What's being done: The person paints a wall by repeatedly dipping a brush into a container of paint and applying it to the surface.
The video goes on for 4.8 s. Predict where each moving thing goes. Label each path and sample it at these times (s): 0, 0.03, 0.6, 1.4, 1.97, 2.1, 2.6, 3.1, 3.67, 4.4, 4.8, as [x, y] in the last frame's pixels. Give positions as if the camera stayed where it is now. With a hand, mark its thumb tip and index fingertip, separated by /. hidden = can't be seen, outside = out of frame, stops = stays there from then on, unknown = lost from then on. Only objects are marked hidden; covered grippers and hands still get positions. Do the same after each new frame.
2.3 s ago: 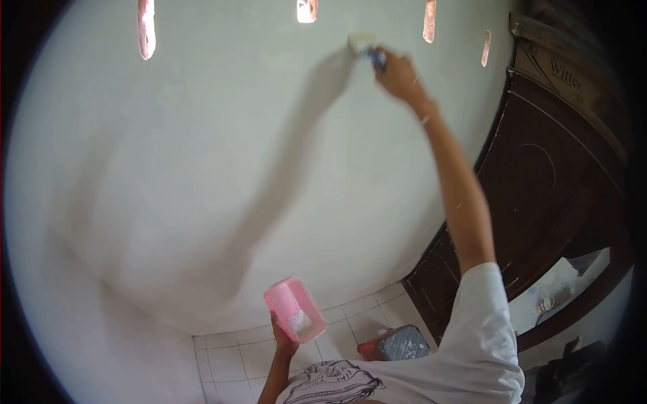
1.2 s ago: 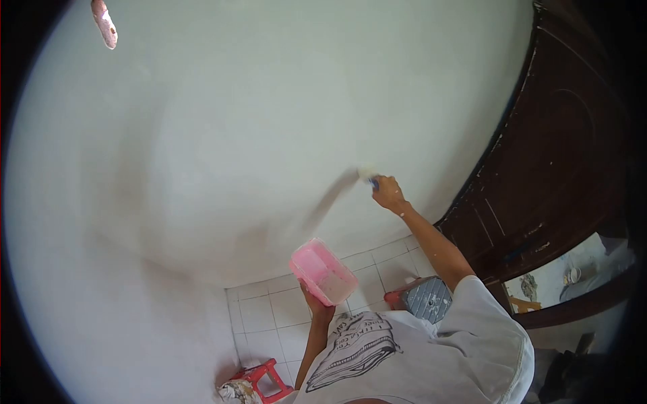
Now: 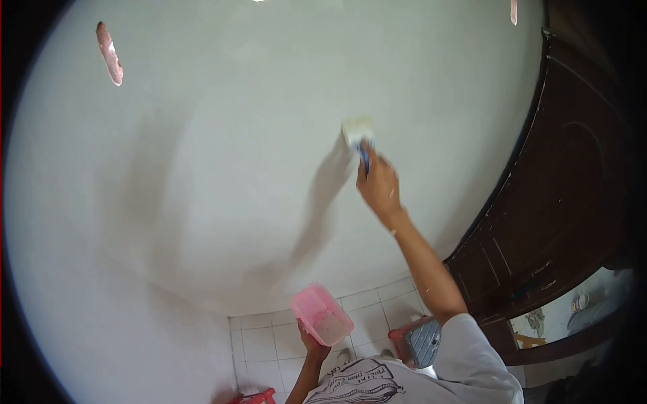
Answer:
paintbrush with blue handle: [361, 142] [359, 156] [330, 62] [336, 139] [361, 217] [349, 155] [356, 208] [337, 114] [395, 286] [419, 351] [418, 352]
pink plastic paint container: [322, 315] [320, 314] [286, 312] [303, 314] [298, 311] [296, 311] [302, 312] [303, 302] [338, 325] [386, 333] [388, 337]
left hand: [297, 319]/[313, 305] [294, 317]/[310, 303] [261, 317]/[277, 304] [278, 313]/[297, 303] [273, 312]/[291, 300] [271, 312]/[289, 300] [278, 313]/[296, 302] [278, 306]/[292, 291] [332, 329]/[355, 315] [358, 346]/[375, 327] [361, 347]/[384, 328]
right hand: [364, 163]/[366, 141] [363, 183]/[364, 164] [337, 84]/[340, 76] [354, 162]/[349, 140] [367, 216]/[367, 207] [361, 161]/[360, 156] [361, 223]/[361, 212] [345, 133]/[341, 113] [406, 302]/[398, 285] [442, 358]/[431, 354] [443, 359]/[429, 354]

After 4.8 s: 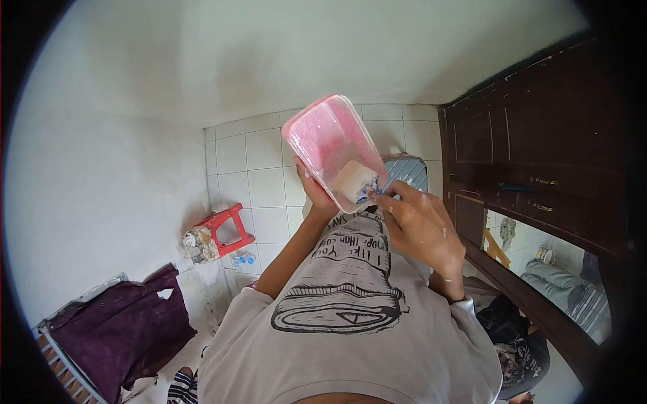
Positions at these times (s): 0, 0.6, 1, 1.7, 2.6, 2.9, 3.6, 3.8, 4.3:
paintbrush with blue handle: [363, 187] [367, 175] [372, 174] [353, 155] [229, 112] [223, 7] hidden outside hidden
pink plastic paint container: [335, 151] [331, 146] [347, 148] [334, 135] [220, 121] [196, 110] [209, 101] [209, 97] [204, 102]
left hand: [295, 157]/[333, 137] [292, 150]/[330, 129] [305, 150]/[339, 131] [293, 137]/[324, 119] [204, 134]/[206, 116] [171, 120]/[189, 100] [180, 110]/[205, 91] [181, 109]/[205, 88] [179, 111]/[202, 91]
right hand: [395, 215]/[377, 196] [396, 202]/[383, 192] [394, 194]/[385, 186] [378, 176]/[366, 165] [246, 130]/[235, 105] [234, 25]/[230, 2] unknown

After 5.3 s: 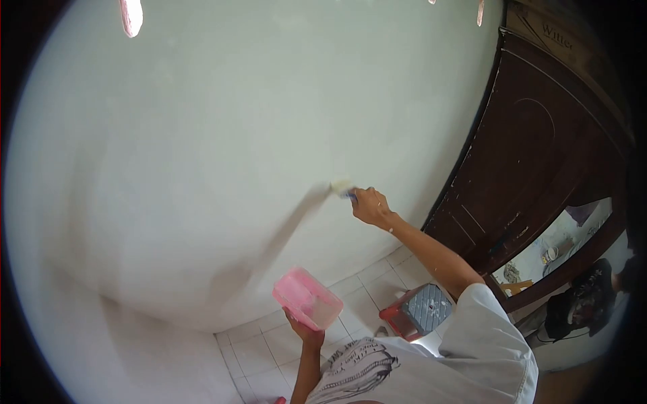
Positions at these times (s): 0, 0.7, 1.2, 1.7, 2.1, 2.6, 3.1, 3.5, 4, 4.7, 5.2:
paintbrush with blue handle: [346, 190] [353, 186] [361, 64] [361, 146] [359, 153] [377, 88] [370, 162] [362, 164] [385, 102] [382, 95] [356, 189]
pink plastic paint container: [308, 299] [311, 293] [322, 290] [305, 300] [311, 305] [317, 305] [327, 298] [349, 287] [361, 292] [350, 283] [310, 292]
left hand: [284, 310]/[293, 291] [288, 308]/[292, 287] [300, 304]/[306, 285] [281, 313]/[289, 292] [285, 316]/[297, 296] [292, 314]/[304, 296] [306, 310]/[319, 292] [330, 303]/[339, 284] [343, 305]/[347, 289] [327, 293]/[338, 276] [283, 299]/[297, 282]
right hand: [357, 191]/[355, 179] [361, 197]/[358, 185] [372, 81]/[370, 70] [368, 151]/[369, 148] [365, 169]/[364, 153] [386, 104]/[385, 93] [381, 173]/[373, 165] [368, 184]/[365, 164] [393, 128]/[388, 113] [391, 122]/[384, 114] [359, 191]/[361, 187]

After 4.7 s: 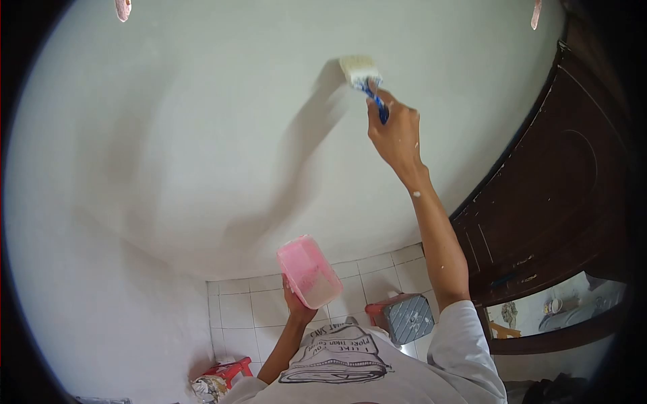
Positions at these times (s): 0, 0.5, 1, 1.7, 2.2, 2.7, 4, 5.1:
paintbrush with blue handle: [367, 81] [346, 179] [331, 211] [335, 200] [320, 158] outside outside outside
pink plastic paint container: [309, 273] [269, 269] [257, 265] [266, 256] [282, 261] [272, 265] stops
left hand: [281, 276]/[300, 262] [242, 268]/[260, 256] [231, 264]/[251, 254] [241, 256]/[262, 247] [256, 258]/[278, 251] [246, 264]/[268, 254] stops
right hand: [371, 114]/[368, 103] [347, 182]/[352, 178] [330, 216]/[331, 210] [336, 205]/[342, 197] [321, 178]/[324, 165] outside outside outside

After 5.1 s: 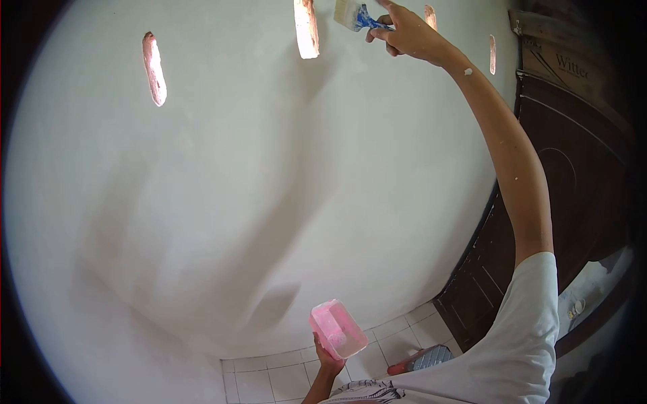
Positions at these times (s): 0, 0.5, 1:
paintbrush with blue handle: [360, 17] [357, 72] hidden
right hand: [376, 29]/[362, 22] [376, 95]/[371, 84] unknown

